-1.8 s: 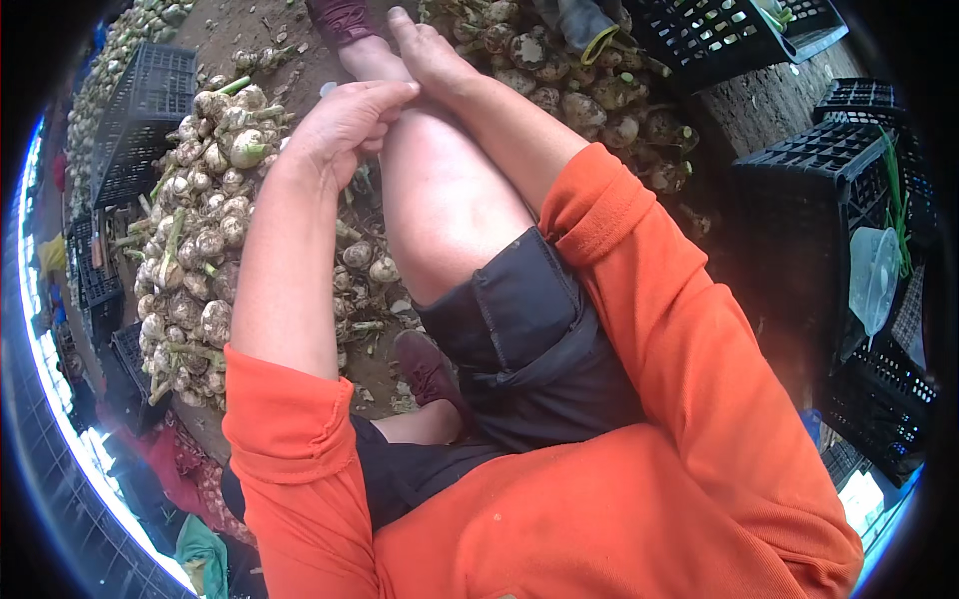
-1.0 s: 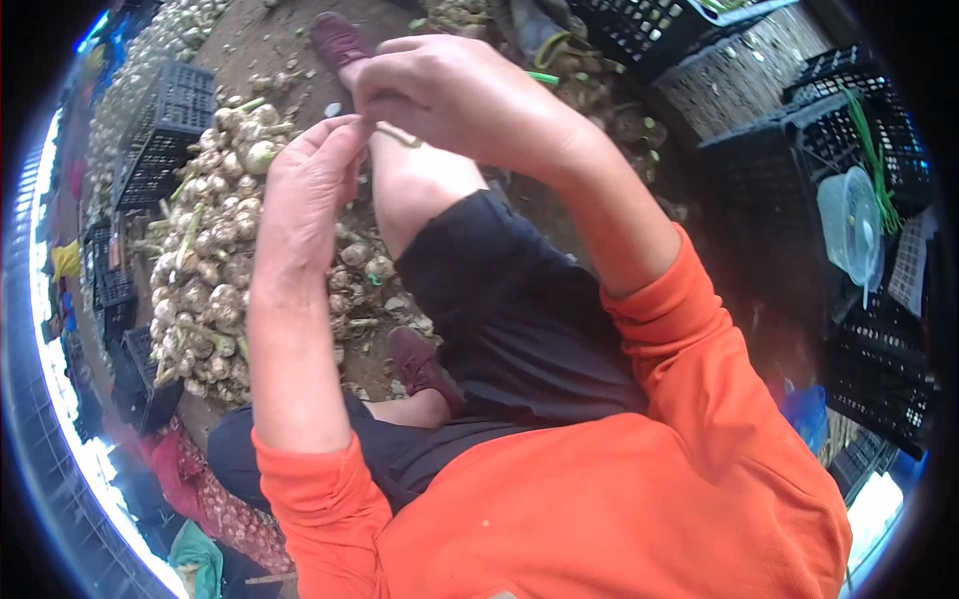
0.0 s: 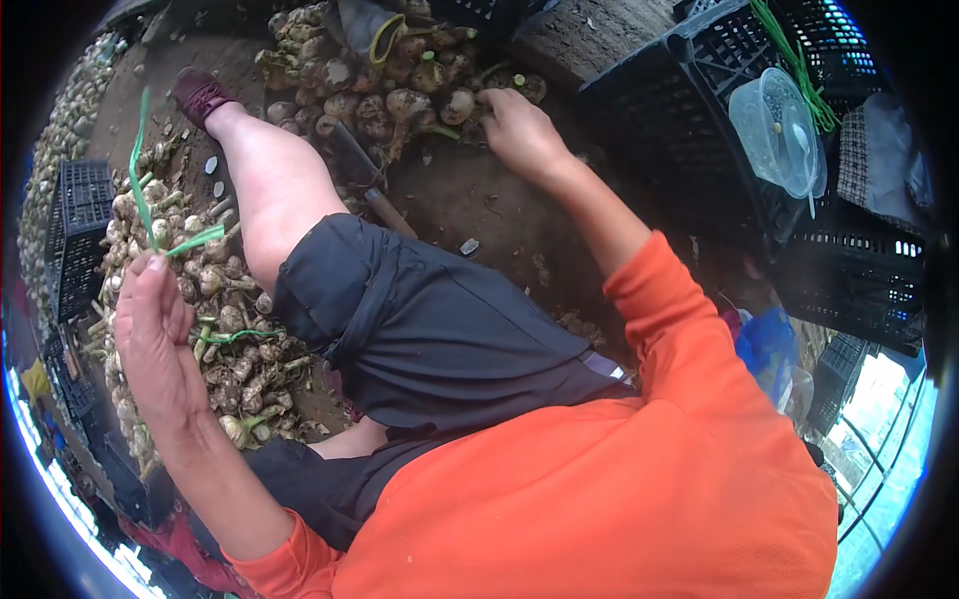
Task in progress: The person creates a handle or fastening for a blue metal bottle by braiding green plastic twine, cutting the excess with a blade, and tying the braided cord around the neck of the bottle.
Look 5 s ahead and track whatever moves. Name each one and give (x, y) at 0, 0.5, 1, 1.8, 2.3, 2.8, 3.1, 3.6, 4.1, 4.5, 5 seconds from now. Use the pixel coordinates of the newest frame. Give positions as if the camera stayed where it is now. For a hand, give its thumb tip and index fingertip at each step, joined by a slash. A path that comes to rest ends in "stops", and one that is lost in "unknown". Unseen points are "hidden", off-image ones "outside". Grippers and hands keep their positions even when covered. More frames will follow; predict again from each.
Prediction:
green plastic twine cord: (159, 247) (168, 270) (223, 256) (214, 262) (198, 222) (260, 187) (254, 190) (266, 171) (247, 173) stops
left hand: (155, 257)/(162, 250) (160, 279)/(170, 269) (213, 261)/(227, 246) (202, 275)/(219, 269) (178, 220)/(188, 232) (248, 181)/(259, 189) (235, 185)/(248, 199) (238, 176)/(240, 193) (229, 172)/(236, 182) (226, 170)/(234, 176) (225, 172)/(232, 190)
right hand: (493, 115)/(485, 95) (501, 103)/(501, 93) (248, 241)/(237, 231) (257, 276)/(243, 269) (249, 195)/(243, 184) (208, 154)/(197, 142) (232, 178)/(238, 148) (257, 144)/(272, 114) (215, 137)/(254, 97) (215, 150)/(229, 104) (191, 139)/(204, 111)

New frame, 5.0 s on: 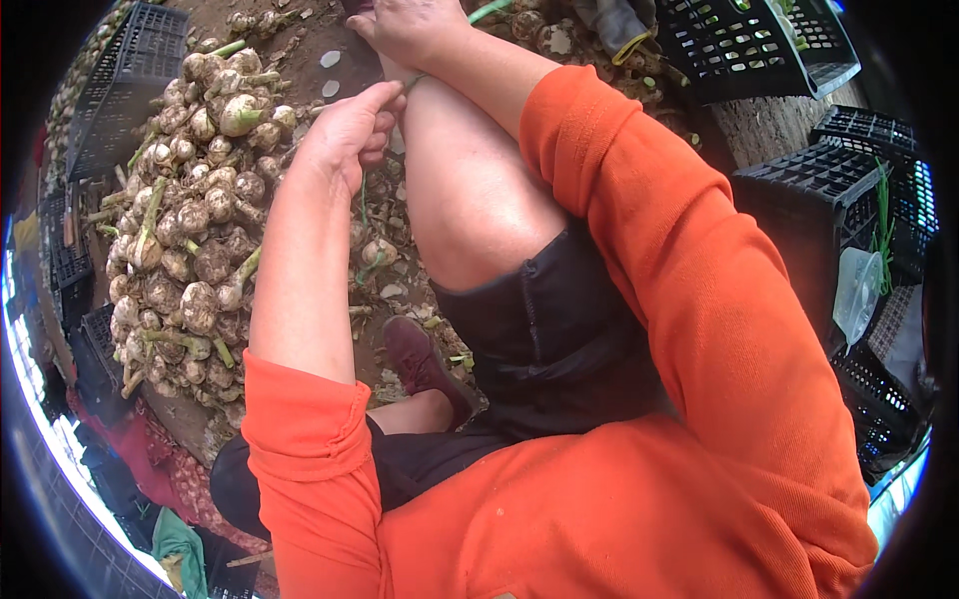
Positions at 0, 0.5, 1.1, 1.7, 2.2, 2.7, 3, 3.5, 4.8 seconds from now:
green plastic twine cord: (409, 85) (408, 69) (399, 65) (459, 64) (522, 100) (481, 92) (458, 89) (422, 86) (435, 61)
left hand: (397, 74)/(397, 100) (383, 70)/(368, 68) (426, 60)/(417, 48) (450, 52)/(445, 66) (432, 105)/(442, 112) (427, 95)/(420, 117) (420, 92)/(419, 108) (411, 79)/(413, 96) (463, 56)/(453, 46)
right hand: (354, 16)/outside (352, 17)/outside outside/(397, 1) (490, 36)/(481, 37) (437, 110)/(423, 86) (405, 79)/(446, 49) (388, 64)/(438, 27) (386, 24)/(416, 2) outside

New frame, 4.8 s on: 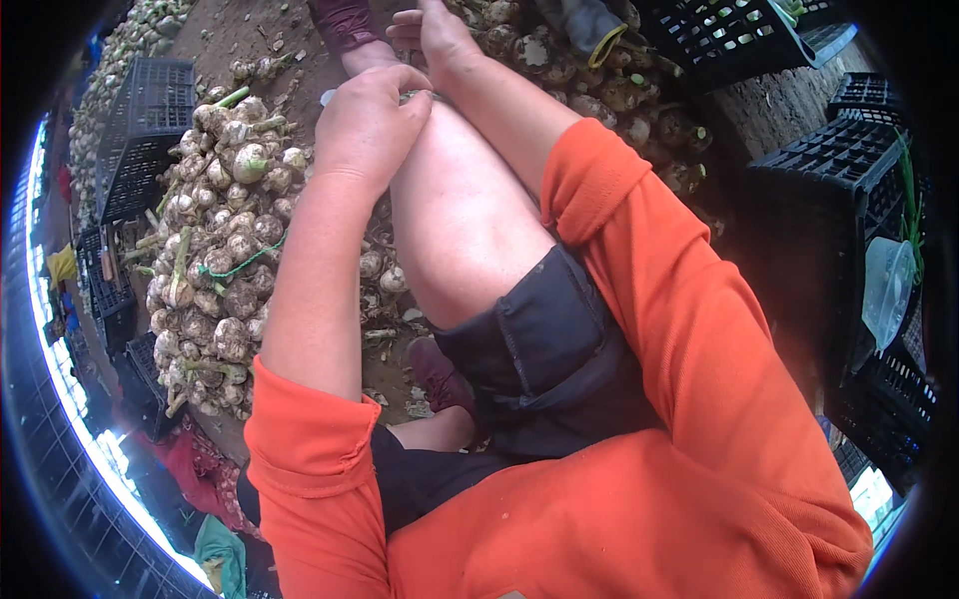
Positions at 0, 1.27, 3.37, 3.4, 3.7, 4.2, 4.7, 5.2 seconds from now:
green plastic twine cord: (408, 97) (409, 165) (440, 94) (440, 98) (434, 138) (364, 261) (403, 122) (391, 138)
left hand: (423, 93)/(416, 82) (393, 160)/(399, 173) (415, 96)/(420, 111) (417, 100)/(421, 116) (419, 132)/(419, 153) (393, 138)/(388, 154) (393, 116)/(390, 129) (367, 127)/(374, 133)
right hand: outside/(389, 18) (387, 134)/(420, 95) (460, 88)/(453, 86) (477, 98)/(473, 95) (457, 33)/(449, 0) (360, 95)/(410, 67) (363, 65)/(378, 42) (352, 60)/(396, 54)

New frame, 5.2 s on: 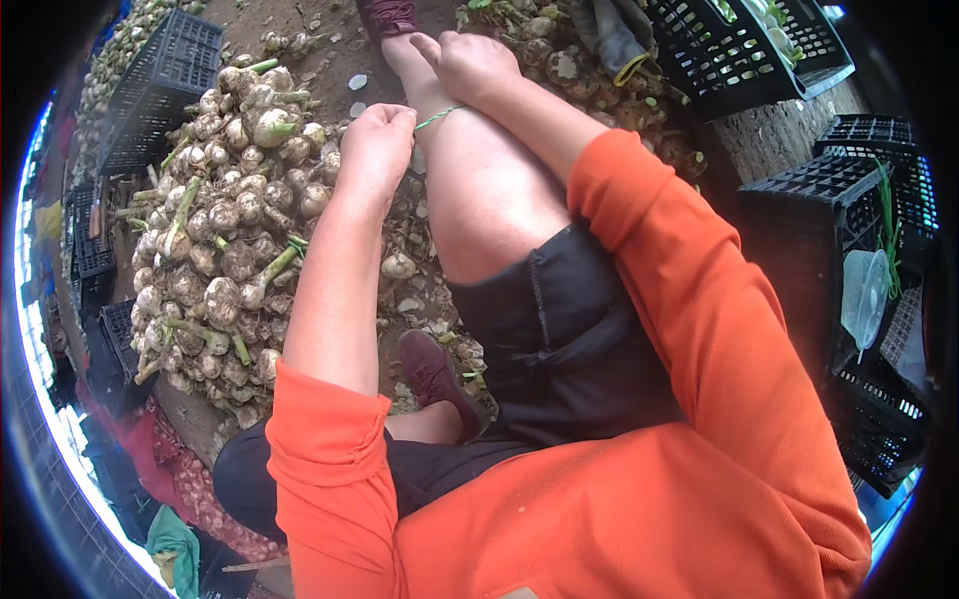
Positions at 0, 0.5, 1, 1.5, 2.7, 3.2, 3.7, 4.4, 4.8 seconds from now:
green plastic twine cord: (430, 120) (434, 143) (428, 148) (456, 142) (415, 546) outside outside outside (472, 580)
left hand: (415, 102)/(418, 111) (416, 138)/(414, 144) (377, 162)/(384, 163) (445, 152)/(452, 139) (170, 577)/(183, 581) outside outside/(489, 587) outside/(500, 588) (457, 583)/(464, 552)
right hand: (409, 41)/(444, 48) (457, 90)/(476, 74) (500, 117)/(501, 102) (497, 131)/(498, 120) (724, 292)/(734, 286) outside outside outside (582, 583)/(594, 586)

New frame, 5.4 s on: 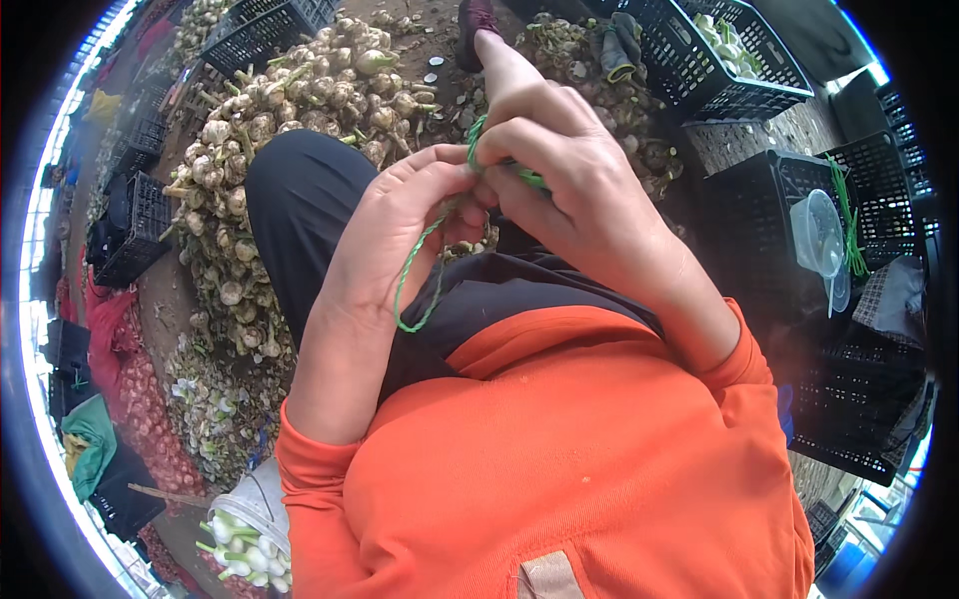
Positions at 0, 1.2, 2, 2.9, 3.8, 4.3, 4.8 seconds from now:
green plastic twine cord: (450, 207) (482, 192) (489, 227) (481, 217) (478, 145) (493, 185) (495, 171)
left hand: (462, 152)/(484, 158) (452, 148)/(470, 137) (465, 198)/(483, 185) (449, 175)/(453, 162) (459, 156)/(474, 149) (473, 174)/(484, 163) (468, 158)/(485, 164)
right hand: (502, 178)/(502, 157) (514, 165)/(499, 150) (507, 202)/(505, 172) (482, 182)/(491, 160) (501, 159)/(514, 147) (510, 176)/(509, 167) (512, 162)/(517, 153)

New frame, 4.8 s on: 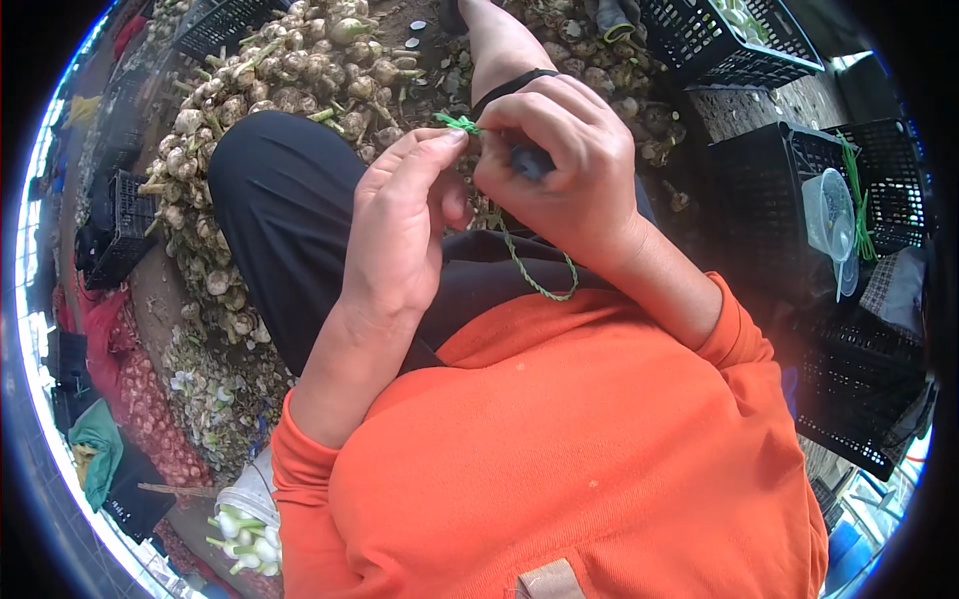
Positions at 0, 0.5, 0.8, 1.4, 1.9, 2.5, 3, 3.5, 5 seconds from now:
green plastic twine cord: (477, 142) (481, 164) (493, 197) (493, 152) (496, 149) (513, 140) (503, 128) (512, 150) (520, 131)
left hand: (444, 129)/(465, 135) (444, 128)/(478, 140) (441, 134)/(468, 143) (479, 151)/(503, 142) (484, 150)/(505, 143) (496, 147)/(517, 156) (489, 144)/(505, 140) (514, 170)/(506, 211) (504, 153)/(500, 117)
right hand: (497, 131)/(501, 121) (497, 141)/(496, 120) (484, 150)/(495, 124) (524, 86)/(505, 98) (510, 108)/(497, 82) (559, 70)/(557, 35) (499, 144)/(468, 154) (518, 114)/(492, 135) (543, 88)/(526, 104)

